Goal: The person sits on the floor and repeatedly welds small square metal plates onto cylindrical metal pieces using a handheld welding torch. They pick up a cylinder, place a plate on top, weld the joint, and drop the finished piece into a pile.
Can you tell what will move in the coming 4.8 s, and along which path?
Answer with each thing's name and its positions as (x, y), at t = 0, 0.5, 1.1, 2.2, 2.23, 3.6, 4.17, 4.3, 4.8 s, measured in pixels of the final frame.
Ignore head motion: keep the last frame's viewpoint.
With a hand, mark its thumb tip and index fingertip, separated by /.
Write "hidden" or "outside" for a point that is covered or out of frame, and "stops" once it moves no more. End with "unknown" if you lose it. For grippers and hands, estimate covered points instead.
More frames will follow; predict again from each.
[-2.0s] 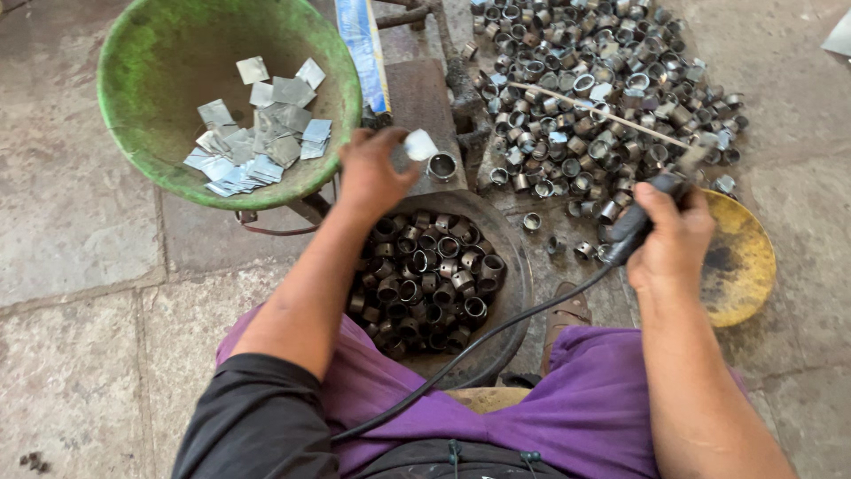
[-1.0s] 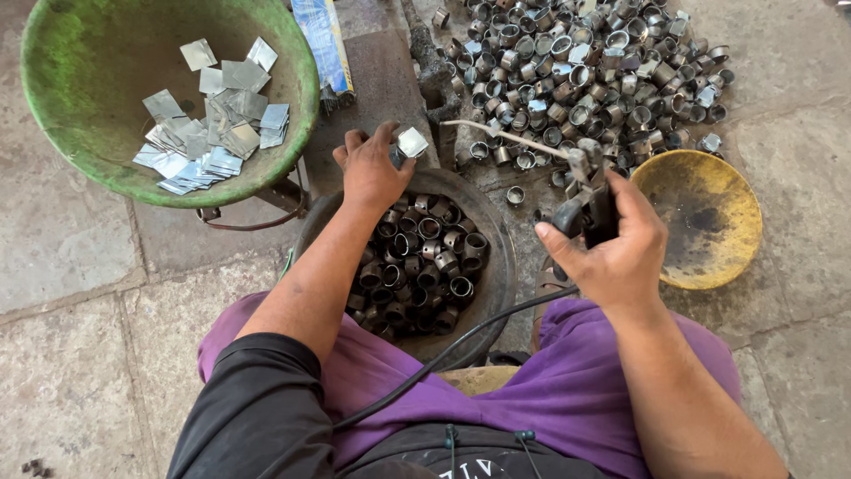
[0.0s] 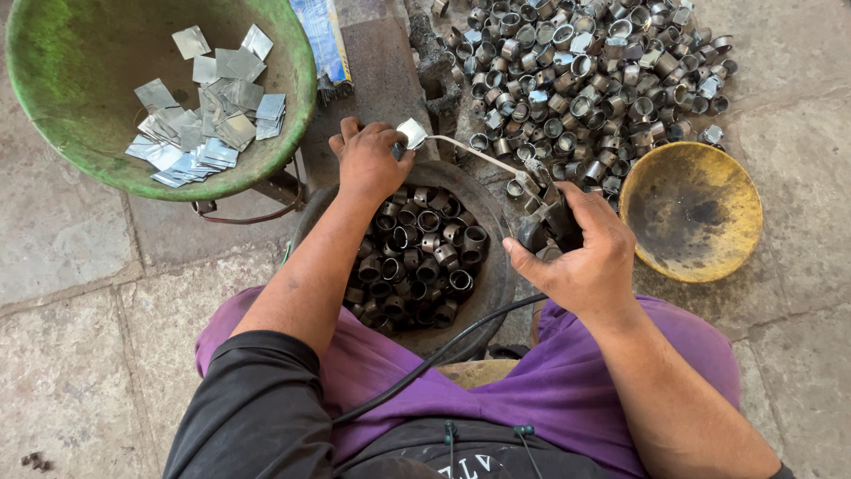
welding torch (black electrode holder with rod): (547, 213) (546, 214) (534, 211) (528, 211) (534, 208) (687, 163) (696, 166) (695, 164) (685, 162)
left hand: (409, 156)/(401, 143) (403, 154)/(400, 136) (379, 115)/(358, 107) (356, 104)/(335, 81) (358, 103)/(336, 80) (442, 243)/(461, 206) (434, 279)/(437, 266) (434, 263)/(432, 254) (466, 213)/(461, 200)
right hand: (509, 241)/(550, 187) (509, 239)/(551, 187) (502, 237)/(549, 180) (492, 233)/(523, 193) (501, 229)/(533, 190) (758, 144)/(688, 139) (761, 148)/(696, 146) (755, 144)/(695, 144) (742, 138)/(682, 142)

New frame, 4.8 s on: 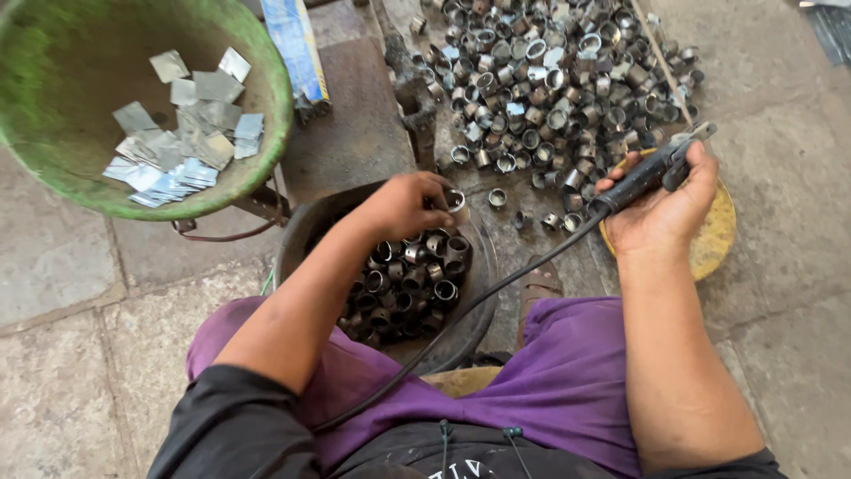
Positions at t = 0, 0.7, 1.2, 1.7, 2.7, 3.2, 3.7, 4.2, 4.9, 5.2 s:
welding torch (black electrode holder with rod): (652, 172) (623, 176) (618, 182) (609, 183) (605, 170) (589, 174) (552, 196) (521, 211) stops
short metal cylinder: (453, 202) (393, 156) (385, 164) (385, 164) (385, 164) hidden hidden hidden hidden hidden
left hand: (443, 224)/(438, 211) (398, 173)/(393, 129) (334, 137)/(325, 117) (222, 162)/(230, 148) (393, 169)/(384, 143) (393, 172)/(376, 139) (389, 169)/(375, 142) (388, 168)/(380, 157) (391, 169)/(379, 154) (390, 175)/(379, 158)
right hand: (702, 148)/(648, 152) (659, 147)/(631, 153) (653, 152)/(623, 161) (642, 151)/(615, 161) (583, 174)/(605, 153) (552, 191)/(590, 157) (515, 223)/(563, 166) (490, 244)/(528, 182) stops

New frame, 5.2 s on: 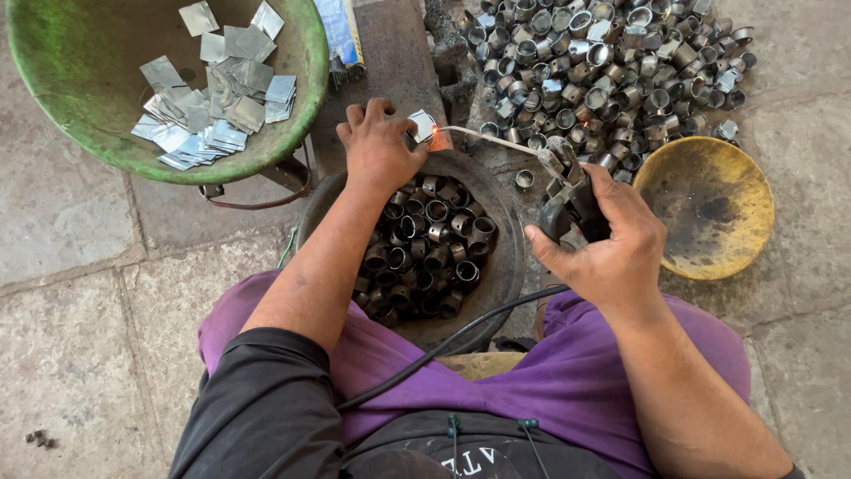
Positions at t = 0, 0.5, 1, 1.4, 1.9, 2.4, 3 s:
welding torch (black electrode holder with rod): (569, 197) (583, 186) (584, 185) (546, 202) (534, 205) stops
left hand: (421, 152)/(410, 134) (419, 149)/(408, 125) (418, 146)/(408, 121) (368, 91)/(356, 78) (367, 90)/(357, 77) (361, 81)/(349, 70) (361, 80)/(345, 70)
right hand: (530, 227)/(580, 163) (542, 212)/(603, 161) (537, 214)/(596, 157) (513, 234)/(560, 174) (497, 235)/(543, 174) (498, 233)/(543, 173) (499, 232)/(536, 175)

